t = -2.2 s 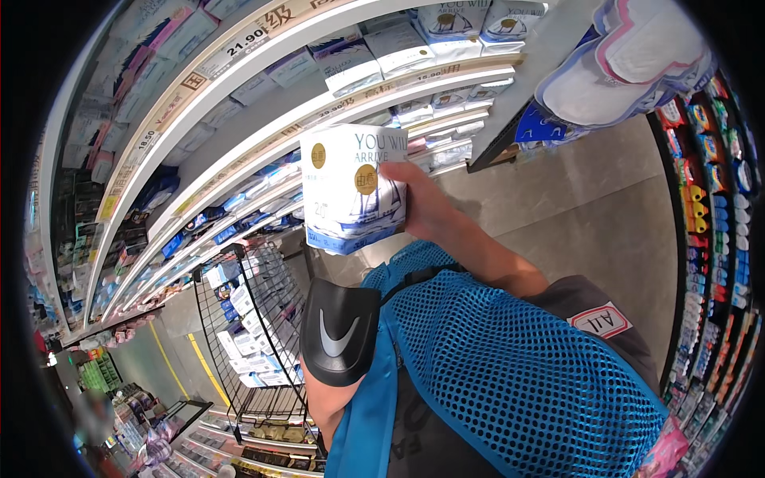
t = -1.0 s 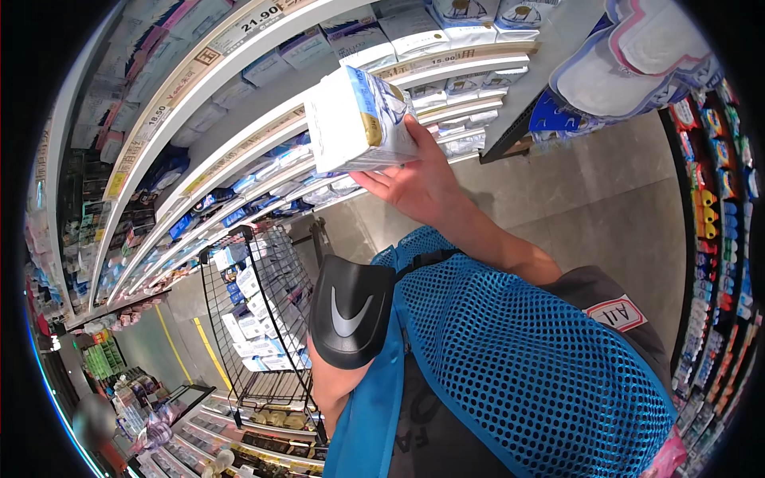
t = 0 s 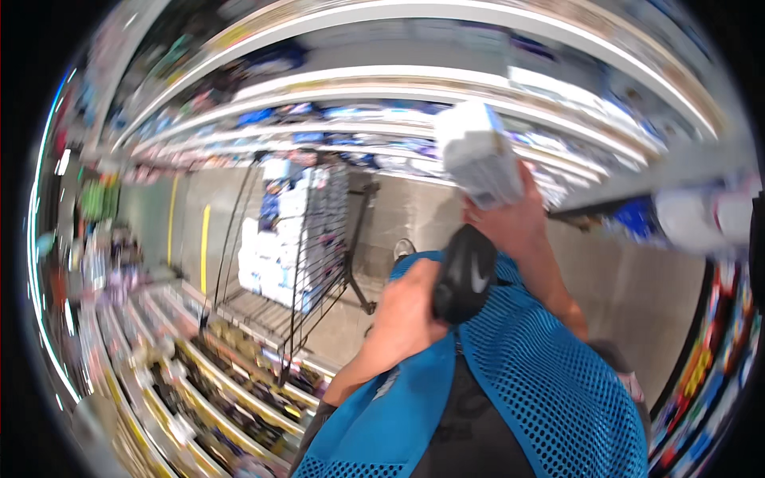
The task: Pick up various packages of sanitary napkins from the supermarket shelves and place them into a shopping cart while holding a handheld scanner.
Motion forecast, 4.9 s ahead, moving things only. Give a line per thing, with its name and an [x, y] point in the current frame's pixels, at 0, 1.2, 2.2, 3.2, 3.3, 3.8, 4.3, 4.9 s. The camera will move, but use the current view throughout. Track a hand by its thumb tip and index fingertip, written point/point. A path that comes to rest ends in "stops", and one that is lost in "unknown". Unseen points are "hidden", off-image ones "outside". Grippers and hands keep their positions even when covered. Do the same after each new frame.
black handheld barcode scanner: [465, 275] [265, 306] [309, 346] [380, 304] [404, 292] [446, 245] [435, 241] [425, 246]
white and blue sailboat napkin pack: [479, 153] [370, 172] [372, 181] stops
black wire shopping cart: [287, 251] [287, 251] [288, 260] [342, 260] [341, 252] stops
white napkin pack with light blue band: [624, 104] [624, 104] [624, 104] [624, 104] [624, 104] [633, 106] [639, 109] [568, 191]
left hand: [445, 307]/[443, 275] [272, 314]/[270, 308] [326, 357]/[320, 351] [395, 326]/[383, 316] [420, 315]/[409, 304] [455, 278]/[447, 262] [442, 276]/[437, 257] [433, 279]/[431, 254]
right hand: [516, 166]/[483, 164] [303, 183]/[303, 161] [329, 281]/[331, 265] [421, 234]/[413, 228] [468, 193]/[463, 184] [611, 110]/[617, 89] [625, 117]/[626, 96] [569, 242]/[609, 167]

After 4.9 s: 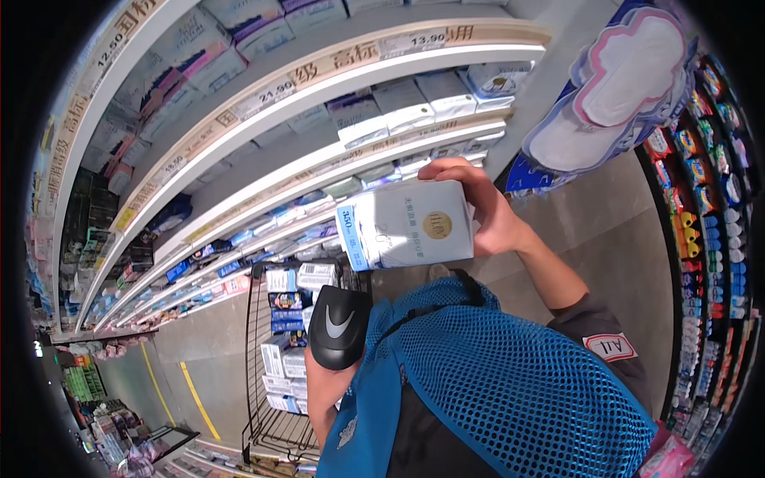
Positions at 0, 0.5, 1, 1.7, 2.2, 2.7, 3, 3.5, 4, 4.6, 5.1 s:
black handheld barcode scanner: [338, 326] [320, 360] [344, 346] [323, 398] [314, 422] [309, 418] [304, 408] [322, 334] [328, 325] [317, 318] [304, 321]
white napkin pack with light blue band: [406, 225] [368, 210] [342, 249] [285, 312] [294, 331] [302, 341] [294, 344] stops
white napkin pack with gold seal: [496, 84] [496, 84] [496, 84] [496, 84] [496, 84] [496, 84] [496, 84] [496, 84] [492, 83] [498, 85] [440, 227]
left hand: [359, 348]/[347, 330] [351, 378]/[321, 345] [361, 365]/[347, 338] [341, 413]/[323, 398] [327, 430]/[317, 425] [323, 427]/[313, 421] [318, 416]/[311, 410] [340, 352]/[331, 344] [349, 347]/[340, 334] [336, 339]/[325, 327] [326, 342]/[311, 321]
right hand: [445, 259]/[433, 177] [410, 191]/[363, 206] [375, 229]/[343, 245] [290, 309]/[284, 290] [285, 334]/[286, 318] [303, 346]/[287, 323] [298, 329]/[298, 321] [398, 194]/[394, 181] [480, 81]/[517, 60] [480, 90]/[516, 72] [471, 207]/[422, 188]

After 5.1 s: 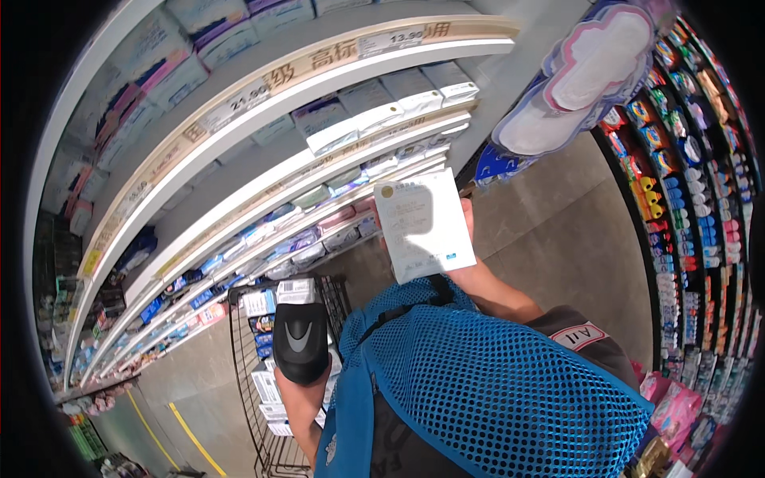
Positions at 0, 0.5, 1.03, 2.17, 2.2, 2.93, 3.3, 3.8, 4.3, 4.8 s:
black handheld barcode scanner: [300, 342] [317, 373] [337, 371] [305, 428] [305, 428] [304, 417] [313, 374] [321, 328] [305, 364] [307, 359]
white napkin pack with gold seal: [423, 225] [367, 255] [374, 278] [255, 349] stops
left hand: [327, 359]/[307, 341] [345, 391]/[313, 367] [360, 394]/[327, 363] [320, 434]/[305, 428] [319, 434]/[304, 427] [322, 424]/[307, 418] [335, 384]/[323, 375] [348, 343]/[335, 338] [335, 374]/[321, 369] [335, 370]/[320, 364]
right hand: [454, 201]/[401, 188] [365, 223]/[328, 242] [373, 232]/[351, 251] [268, 350]/[238, 343] [268, 351]/[238, 347] [255, 344]/[240, 341] [312, 229]/[305, 219] [350, 99]/[357, 80] [302, 97]/[310, 71] [350, 77]/[341, 80]

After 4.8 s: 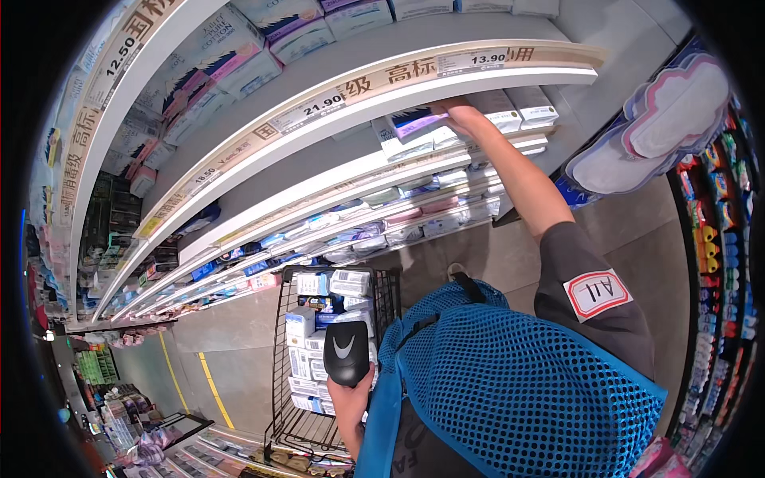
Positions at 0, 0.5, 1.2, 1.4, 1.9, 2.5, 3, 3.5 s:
black handheld barcode scanner: [347, 353] [347, 352] [353, 368] [356, 367] [369, 362] [335, 370] [315, 344] [341, 362]
white and purple cotton napkin pack: [415, 121] [444, 208] [377, 237] [384, 237] [438, 228] [386, 281] [364, 308] [375, 285]
left hand: [371, 368]/[358, 359] [369, 370]/[355, 355] [375, 389]/[358, 363] [383, 388]/[360, 359] [388, 386]/[373, 360] [362, 395]/[345, 365] [341, 368]/[323, 339] [363, 387]/[350, 365]
right hand: [426, 89]/[418, 89] [476, 195]/[444, 197] [400, 229]/[378, 232] [408, 215]/[372, 227] [432, 217]/[375, 230] [406, 251]/[381, 257] [367, 272]/[351, 281] [373, 283]/[366, 251]

